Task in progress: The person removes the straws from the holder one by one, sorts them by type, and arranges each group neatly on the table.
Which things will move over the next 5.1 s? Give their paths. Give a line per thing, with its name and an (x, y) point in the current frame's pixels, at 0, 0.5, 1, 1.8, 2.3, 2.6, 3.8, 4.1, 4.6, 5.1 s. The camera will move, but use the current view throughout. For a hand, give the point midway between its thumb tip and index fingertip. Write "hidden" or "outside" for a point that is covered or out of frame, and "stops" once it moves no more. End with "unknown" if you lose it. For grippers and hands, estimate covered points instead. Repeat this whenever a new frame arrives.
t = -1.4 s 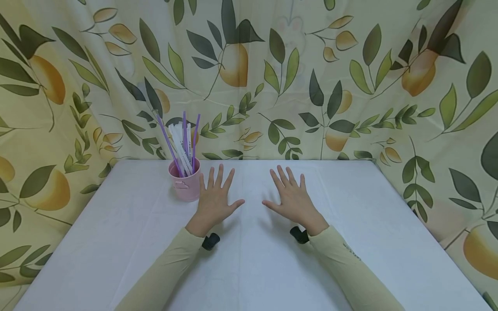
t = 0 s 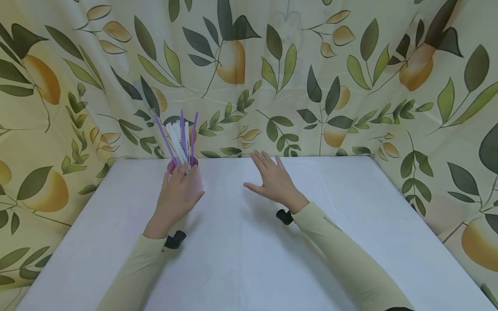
purple bendy straw: (193, 141) (193, 141) (193, 141) (193, 141) (193, 143) (193, 143) (194, 138) (197, 133) (199, 115) (219, 112)
left hand: (209, 179) (179, 175) (168, 170) (180, 169) stops
right hand: (256, 168) (248, 156) (232, 146) (208, 143) (203, 143) (202, 146) (201, 143) (203, 135) (206, 114) (225, 113)

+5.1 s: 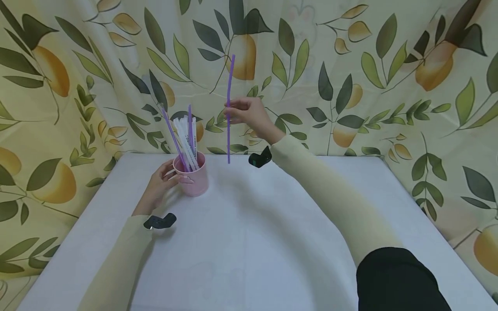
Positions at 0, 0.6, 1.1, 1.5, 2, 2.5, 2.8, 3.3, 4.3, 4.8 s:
purple bendy straw: (228, 109) (281, 136) (313, 166) (324, 182) (327, 190) (324, 194) (324, 197) stops
right hand: (234, 110) (287, 135) (318, 161) (328, 174) (331, 182) (329, 187) (329, 189) (329, 190) (323, 166) (300, 152)

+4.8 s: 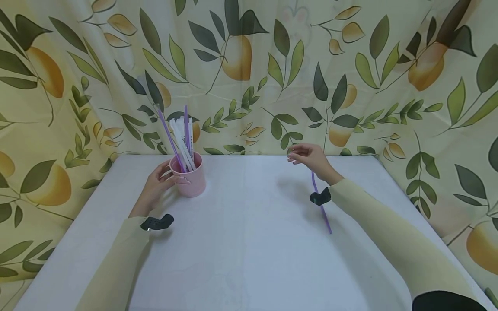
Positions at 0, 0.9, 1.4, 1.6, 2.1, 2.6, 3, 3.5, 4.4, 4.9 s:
white paper-wrapped straw: hidden hidden hidden hidden (181, 145) (178, 147) (172, 149) (168, 156) (173, 145) (174, 128)
right hand: (296, 152) (235, 132) (210, 132) (202, 135) (194, 144) (191, 150) (189, 155) (184, 160) (184, 150) (186, 129)

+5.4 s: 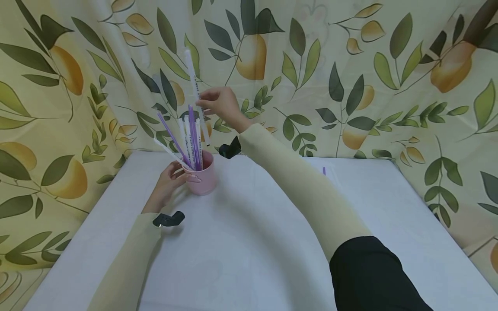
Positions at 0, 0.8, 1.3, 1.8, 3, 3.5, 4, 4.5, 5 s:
white paper-wrapped straw: (198, 98) (249, 129) (258, 163) (258, 180) (259, 191) (259, 192) (256, 198) stops
right hand: (207, 102) (255, 129) (263, 159) (263, 175) (264, 187) (265, 188) (266, 185) (264, 175) (255, 161)

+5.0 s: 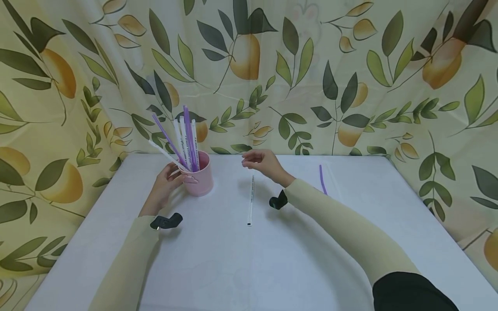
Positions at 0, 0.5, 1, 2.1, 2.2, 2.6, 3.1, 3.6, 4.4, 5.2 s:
white paper-wrapped straw: (170, 157) (170, 157) (170, 157) (170, 157) (170, 157) (170, 158) (172, 153) (178, 144) (190, 123) (216, 115)
right hand: (251, 161) (237, 142) (214, 139) (183, 155) (181, 156) (181, 159) (183, 154) (186, 141) (195, 112) (221, 104)

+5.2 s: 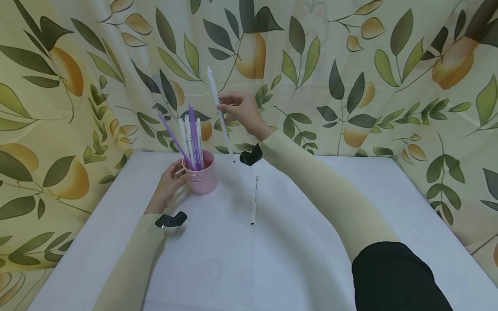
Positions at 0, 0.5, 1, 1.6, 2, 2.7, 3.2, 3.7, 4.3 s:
white paper-wrapped straw: (221, 114) (244, 136) (260, 159) (268, 179) (268, 184) (265, 188) (264, 189) stops
right hand: (226, 103) (249, 122) (265, 144) (275, 163) (276, 168) (274, 173) (274, 175) (273, 178) (271, 179)

